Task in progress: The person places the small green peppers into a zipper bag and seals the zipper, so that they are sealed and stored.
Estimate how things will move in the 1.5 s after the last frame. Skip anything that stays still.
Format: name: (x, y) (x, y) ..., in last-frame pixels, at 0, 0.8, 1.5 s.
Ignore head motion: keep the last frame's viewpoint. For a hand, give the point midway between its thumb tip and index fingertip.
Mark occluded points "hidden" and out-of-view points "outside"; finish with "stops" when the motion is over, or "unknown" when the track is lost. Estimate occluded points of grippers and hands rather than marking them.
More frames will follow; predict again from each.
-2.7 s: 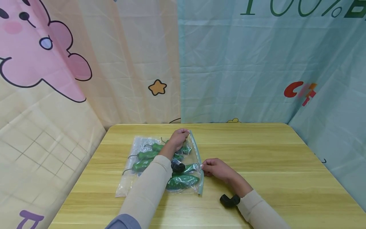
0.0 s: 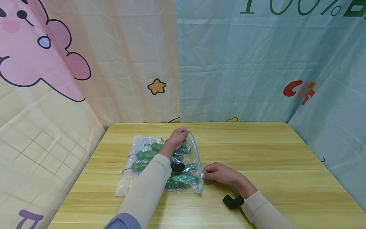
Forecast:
right hand: (202, 180) (204, 184) (207, 189)

